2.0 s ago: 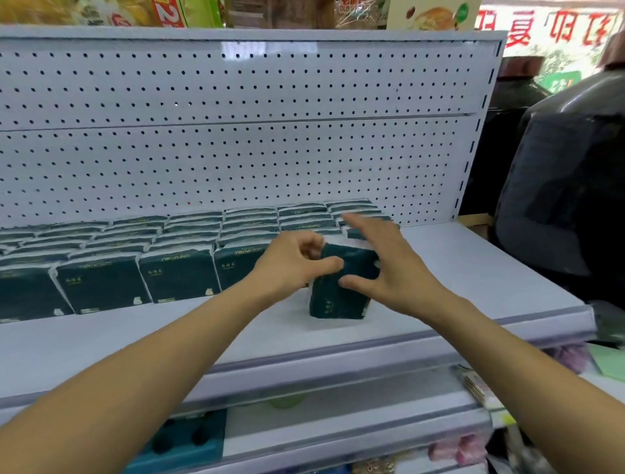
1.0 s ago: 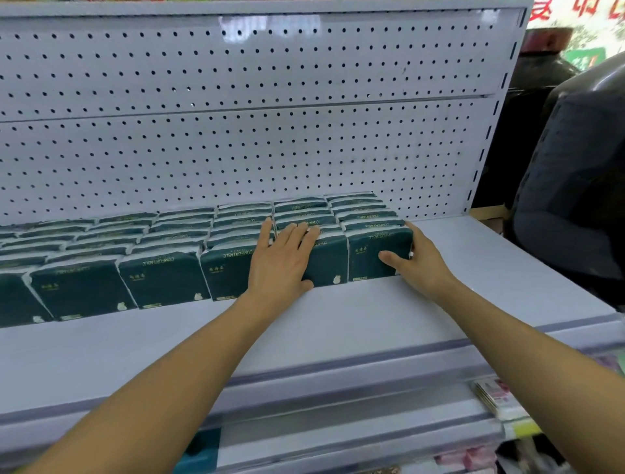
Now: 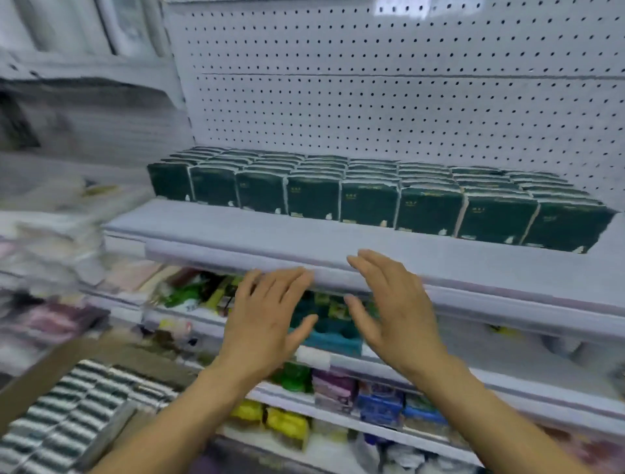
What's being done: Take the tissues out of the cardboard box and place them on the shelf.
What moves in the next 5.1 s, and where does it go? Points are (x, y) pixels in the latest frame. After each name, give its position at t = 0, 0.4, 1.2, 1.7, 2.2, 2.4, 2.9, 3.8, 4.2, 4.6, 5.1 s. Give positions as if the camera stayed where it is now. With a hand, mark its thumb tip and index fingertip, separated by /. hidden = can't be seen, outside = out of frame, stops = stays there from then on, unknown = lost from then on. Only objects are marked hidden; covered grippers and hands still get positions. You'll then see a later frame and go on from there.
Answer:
dark green tissue pack: hidden hidden (125, 388) (147, 393) (128, 389) (97, 382) outside (119, 190) (139, 202) (152, 190) (145, 179)
dark green tissue pack: hidden hidden hidden outside (88, 447) (66, 426) outside (51, 227) (72, 207) (84, 197) (92, 192)
left hand: (314, 312)/(306, 274) (80, 398)/(71, 353) (60, 450)/(67, 438) outside (71, 447)/(77, 438) (48, 425)/(56, 423) outside (51, 230)/(54, 219) (73, 207)/(75, 201) (82, 197)/(87, 192) (84, 190)/(91, 187)
right hand: (350, 296)/(351, 259) (132, 382)/(142, 344) (129, 404)/(137, 393) (144, 413)/(155, 396) (127, 396)/(145, 386) (97, 391)/(115, 379) outside/(16, 333) (119, 192)/(138, 173) (141, 208)/(142, 170) (154, 197)/(156, 168) (117, 210)/(99, 169)

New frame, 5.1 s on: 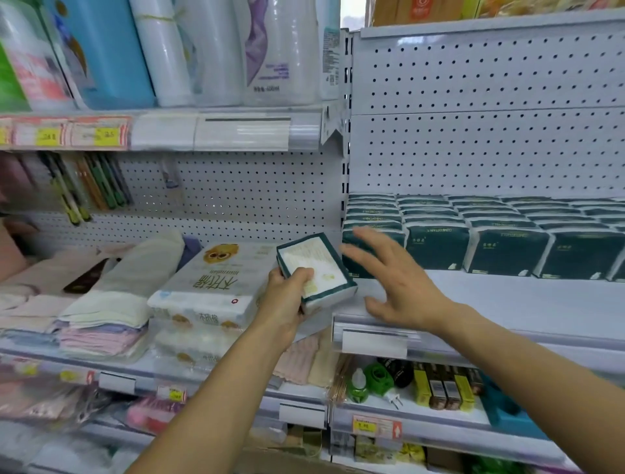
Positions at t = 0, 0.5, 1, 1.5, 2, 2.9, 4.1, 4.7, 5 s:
dark green tissue pack: (315, 271) (376, 260) (441, 282) (435, 260) (434, 254) (441, 255) stops
left hand: (312, 270)/(303, 262) (343, 247)/(341, 244) (384, 260)/(372, 238) (374, 261)/(342, 218) (372, 263)/(347, 219) (282, 469)/(276, 426) outside outside outside
right hand: (363, 294)/(345, 243) (396, 264)/(394, 272) (444, 285)/(453, 255) (438, 268)/(440, 232) (428, 272)/(430, 228) (332, 471)/(329, 437) outside outside outside

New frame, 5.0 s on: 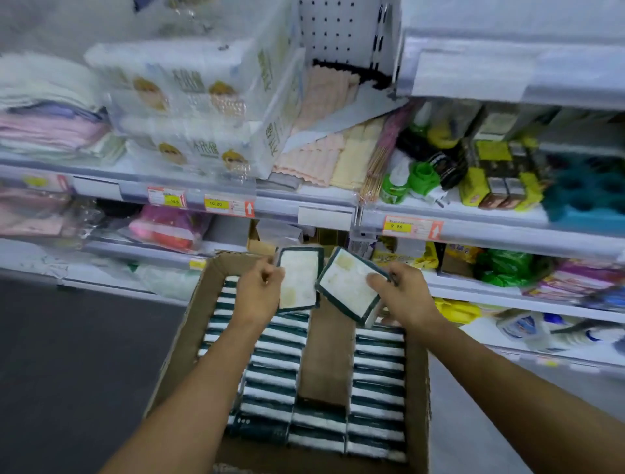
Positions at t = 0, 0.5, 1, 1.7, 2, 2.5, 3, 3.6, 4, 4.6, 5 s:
dark green tissue pack: (353, 285) (385, 110) outside hidden outside outside outside outside outside stops
dark green tissue pack: (298, 279) (312, 179) (396, 63) outside outside outside outside outside outside outside outside
left hand: (280, 270)/(279, 283) (260, 145)/(262, 163) outside outside outside outside outside outside outside outside outside
right hand: (370, 274)/(376, 283) (405, 155)/(427, 113) (502, 24)/outside outside outside outside outside outside outside outside outside

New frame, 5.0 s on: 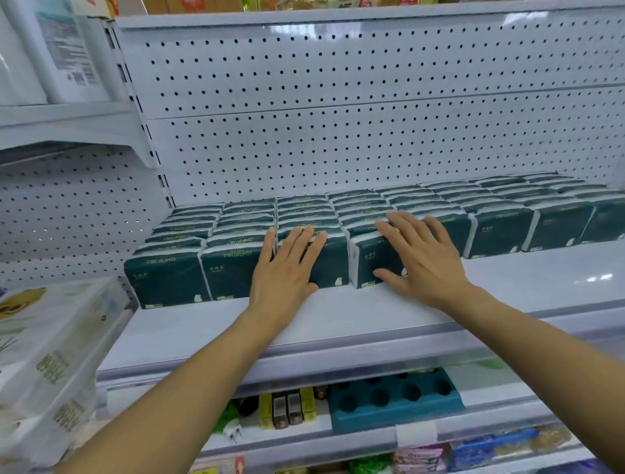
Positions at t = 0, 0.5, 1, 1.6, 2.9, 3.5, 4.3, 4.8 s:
left hand: (316, 284)/(316, 230) (319, 274)/(322, 224) (234, 401)/(226, 345) outside outside outside outside outside
right hand: (379, 268)/(383, 223) (367, 269)/(370, 222) (270, 416)/(280, 371) outside outside outside outside outside

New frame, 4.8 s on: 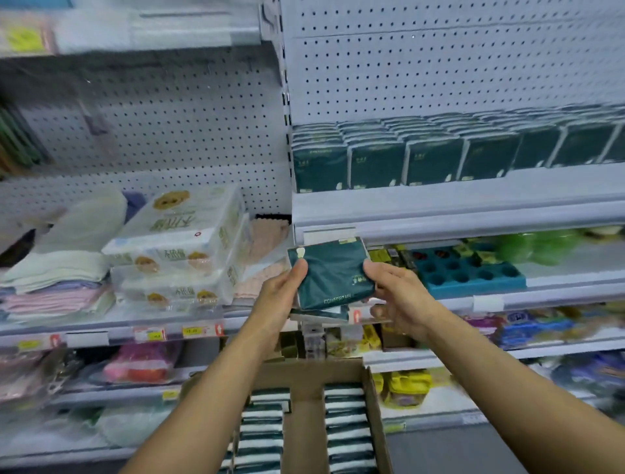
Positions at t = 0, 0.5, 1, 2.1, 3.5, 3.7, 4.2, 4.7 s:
dark green tissue pack: (332, 274) (503, 169) (584, 170) (541, 151) (536, 152) stops
dark green tissue pack: (320, 311) (483, 185) (555, 152) (530, 133) (619, 153) (597, 151) (589, 150) (588, 148)
left hand: (307, 260)/(320, 269) (455, 168)/(453, 177) (530, 155)/(504, 126) (514, 135)/(479, 109) (547, 168)/(557, 122) (528, 176)/(542, 129) (524, 173)/(541, 127) (588, 192)/(554, 160)
right hand: (363, 265)/(355, 273) (512, 175)/(508, 173) (582, 160)/(575, 142) (536, 162)/(542, 108) (616, 165)/(622, 136) (597, 163)/(606, 133) (590, 163)/(599, 131) (624, 176)/(611, 151)

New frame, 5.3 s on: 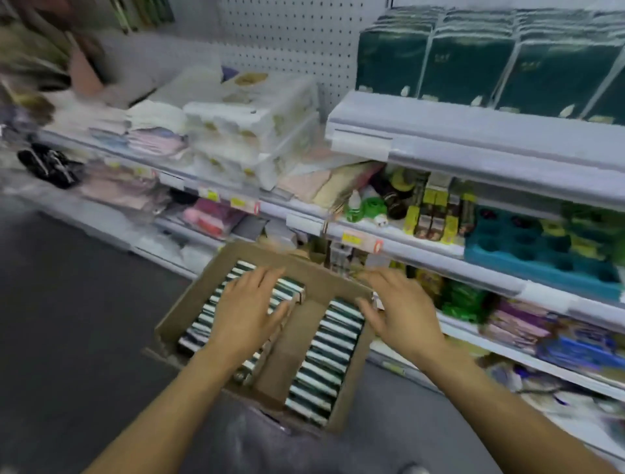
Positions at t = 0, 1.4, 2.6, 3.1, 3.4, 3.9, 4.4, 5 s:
dark green tissue pack: hidden (263, 314) (435, 254) outside outside outside outside outside
dark green tissue pack: hidden (259, 326) (396, 289) outside outside outside outside outside
left hand: (289, 301)/(282, 274) (247, 339)/(245, 335) (418, 231)/(399, 224) outside outside outside outside outside
right hand: (358, 301)/(358, 279) (278, 318)/(274, 321) (455, 234)/(454, 231) outside outside outside outside outside

